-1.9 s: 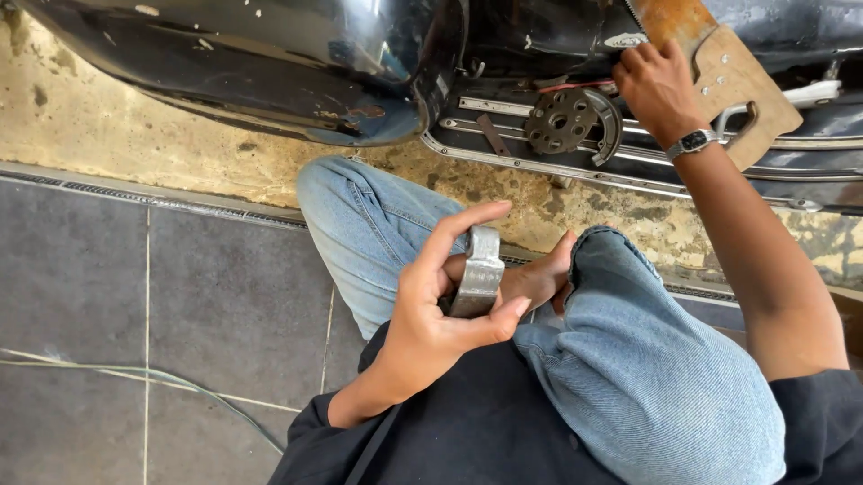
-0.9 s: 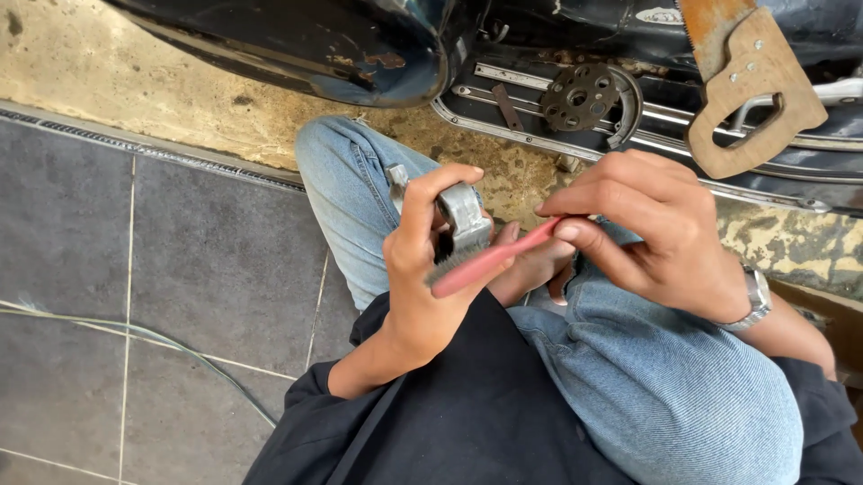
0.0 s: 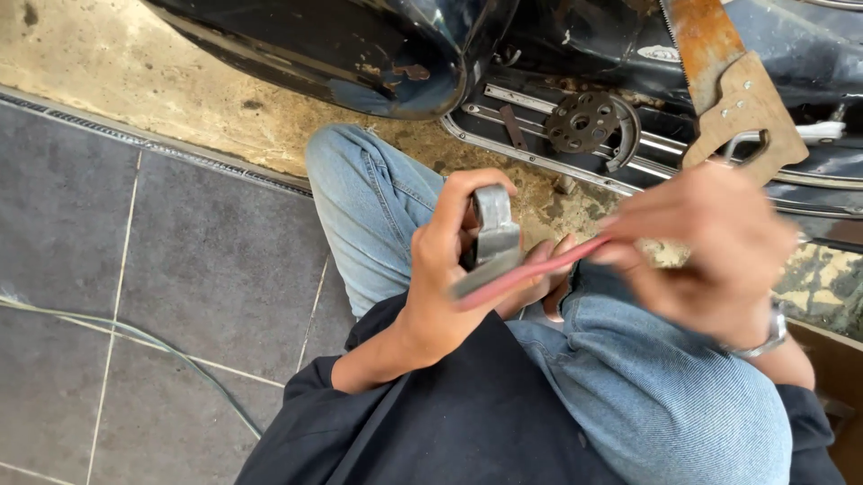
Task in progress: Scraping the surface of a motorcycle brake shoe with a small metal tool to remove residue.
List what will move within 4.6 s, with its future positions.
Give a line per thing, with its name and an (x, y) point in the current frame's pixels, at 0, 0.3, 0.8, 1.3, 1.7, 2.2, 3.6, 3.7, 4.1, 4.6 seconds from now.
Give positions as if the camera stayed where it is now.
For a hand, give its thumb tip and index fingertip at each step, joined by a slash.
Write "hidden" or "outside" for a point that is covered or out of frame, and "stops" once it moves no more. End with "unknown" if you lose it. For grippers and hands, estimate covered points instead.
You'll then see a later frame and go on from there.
grey metal brake shoe: (494, 229) (492, 233) (488, 217) (468, 220) (486, 233) (481, 237) (486, 220) (486, 215) (500, 239) (512, 235)
red-handled wire brush: (537, 268) (635, 204) (515, 251) (581, 155) (652, 171) (707, 136) (618, 264) (565, 259) (646, 54) (610, 78)
left hand: (558, 258)/(507, 187) (544, 263)/(508, 191) (540, 257)/(498, 183) (531, 235)/(475, 168) (544, 248)/(505, 190) (536, 242)/(498, 195) (581, 270)/(506, 185) (554, 254)/(506, 176) (578, 262)/(525, 205) (580, 257)/(536, 200)
right hand: (599, 237)/(617, 237) (705, 174)/(716, 177) (560, 214)/(575, 206) (641, 146)/(636, 163) (669, 165)/(693, 174) (668, 120)/(724, 122) (612, 204)/(647, 194) (567, 222)/(607, 212) (660, 50)/(673, 61) (643, 94)/(641, 86)

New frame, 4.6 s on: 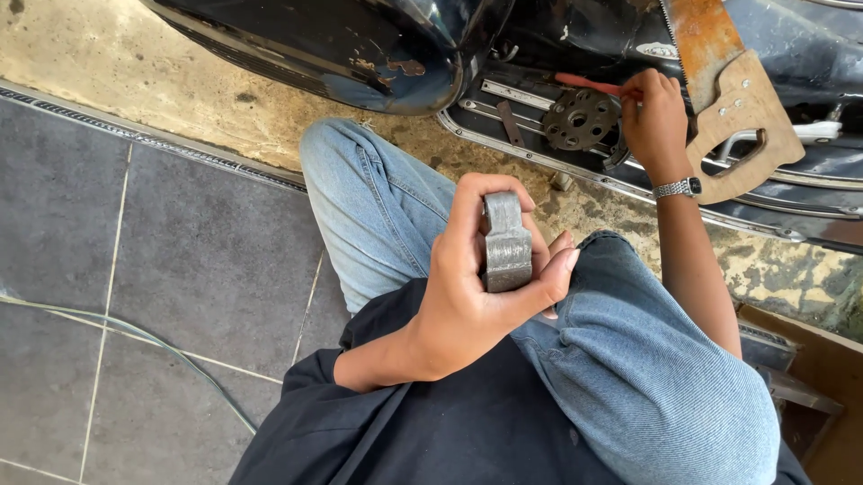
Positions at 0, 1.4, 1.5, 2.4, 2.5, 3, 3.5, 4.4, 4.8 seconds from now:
grey metal brake shoe: (506, 242) (509, 245) (510, 246) (472, 240) (491, 251) (506, 270) (497, 255) (539, 328) (532, 343)
small flat metal scraper: (508, 123) (508, 123) (508, 123) (508, 123) (508, 123) (521, 108) (534, 94) (669, 363) (636, 375)
left hand: (572, 263)/(528, 208) (573, 269)/(531, 210) (573, 272)/(530, 212) (538, 263)/(496, 200) (554, 278)/(516, 215) (566, 306)/(530, 237) (492, 250)/(488, 198) (579, 393)/(550, 297) (590, 394)/(546, 310)
right hand: (633, 99)/(630, 92) (614, 96)/(612, 86) (599, 97)/(596, 89) (509, 131)/(522, 117) (506, 130)/(522, 113) (516, 112)/(522, 104) (556, 97)/(551, 89) (595, 357)/(605, 334) (620, 324)/(614, 352)

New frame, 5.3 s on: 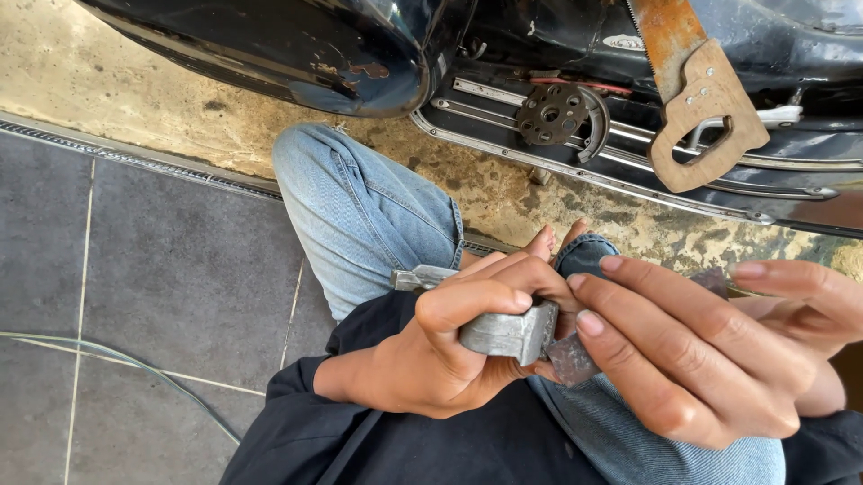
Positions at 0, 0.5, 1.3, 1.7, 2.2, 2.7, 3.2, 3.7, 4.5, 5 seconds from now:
grey metal brake shoe: (510, 330) (512, 350) (511, 336) (507, 328) (508, 337) (516, 344) (511, 344) (519, 347) (493, 301) (492, 296)
small flat metal scraper: (588, 353) (575, 374) (572, 374) (566, 368) (571, 377) (573, 372) (570, 360) (578, 378) (539, 340) (531, 337)
left hand: (565, 364)/(513, 303) (569, 389)/(518, 316) (557, 386)/(515, 300) (580, 442)/(512, 299) (584, 415)/(512, 308) (599, 407)/(526, 303) (596, 396)/(527, 300) (595, 412)/(529, 308) (561, 371)/(494, 278) (549, 362)/(500, 268)
right hand: (579, 323)/(571, 336) (576, 323)/(574, 363) (561, 298)/(569, 352) (561, 346)/(565, 350) (543, 355)/(570, 358) (534, 368)/(575, 348) (551, 323)/(570, 333) (535, 366)/(577, 356) (564, 306)/(538, 308) (558, 323)/(534, 307)

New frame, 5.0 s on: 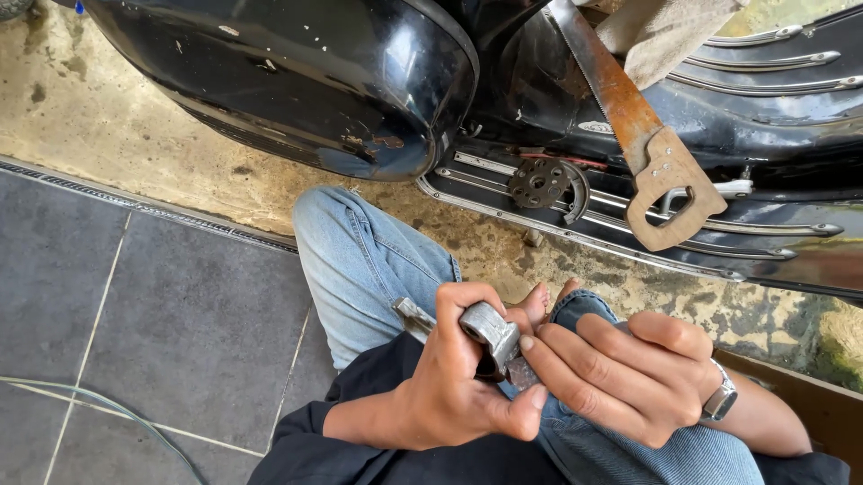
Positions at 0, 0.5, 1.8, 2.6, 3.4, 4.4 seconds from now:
grey metal brake shoe: (489, 333) (490, 344) (490, 359) (510, 346) (525, 354) (517, 356)
small flat metal scraper: (525, 370) (531, 380) (546, 382) (573, 360) (576, 357) (567, 347)
left hand: (540, 392)/(496, 309) (541, 397)/(496, 310) (550, 404)/(501, 314) (551, 399)/(528, 314) (566, 413)/(543, 328) (563, 463)/(524, 331)
right hand: (546, 356)/(526, 343) (558, 360)/(540, 351) (552, 381)/(549, 353) (574, 334)/(564, 346) (574, 358)/(569, 347) (561, 348)/(547, 340)

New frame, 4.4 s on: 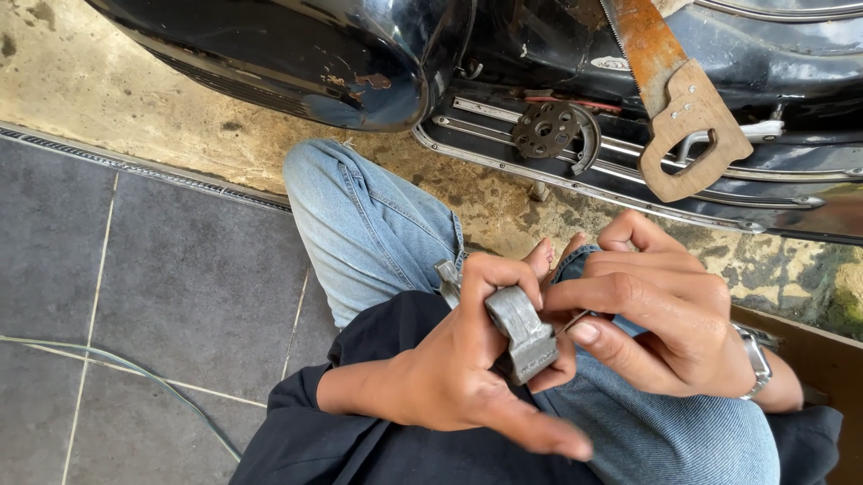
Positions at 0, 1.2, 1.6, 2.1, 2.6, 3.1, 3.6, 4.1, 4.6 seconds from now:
grey metal brake shoe: (520, 333) (539, 324) (530, 315) (520, 313) (506, 295) (522, 333) (528, 327) (535, 338) (531, 346)
small flat metal scraper: (577, 321) (628, 306) (603, 296) (603, 308) (594, 314) (615, 332) (591, 319) (576, 307) (564, 310)
left hand: (571, 450)/(529, 306) (578, 368)/(543, 299) (572, 357)/(535, 287) (564, 349)/(520, 283) (536, 330)/(504, 269) (557, 377)/(522, 306) (570, 382)/(524, 312) (582, 381)/(541, 318) (581, 396)/(539, 323)
right hand: (570, 322)/(555, 312) (600, 308)/(573, 287) (612, 309)/(574, 277) (568, 326)/(619, 275) (558, 337)/(606, 285) (654, 337)/(636, 333) (600, 322)/(601, 289) (583, 315)/(595, 277) (571, 317)/(581, 282)

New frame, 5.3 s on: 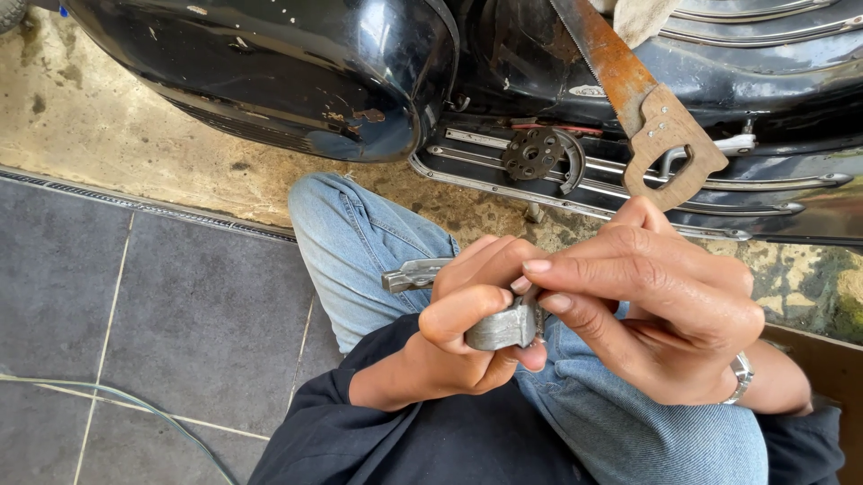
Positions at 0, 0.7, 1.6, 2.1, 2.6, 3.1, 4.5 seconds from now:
grey metal brake shoe: (503, 325) (498, 327) (500, 330) (499, 322) (498, 344) (500, 341) (448, 369)
small flat metal scraper: (533, 295) (525, 307) (526, 298) (525, 292) (523, 321) (523, 319) (493, 276)
left hand: (559, 358)/(495, 309) (552, 364)/(493, 317) (550, 366)/(492, 307) (554, 356)/(494, 301) (555, 389)/(503, 338) (552, 384)/(507, 335) (418, 367)/(443, 314)
right hand: (537, 296)/(543, 270) (539, 309)/(540, 294) (533, 302)/(541, 271) (535, 293)/(540, 269) (546, 322)/(538, 304) (541, 322)/(534, 301) (505, 299)/(472, 289)

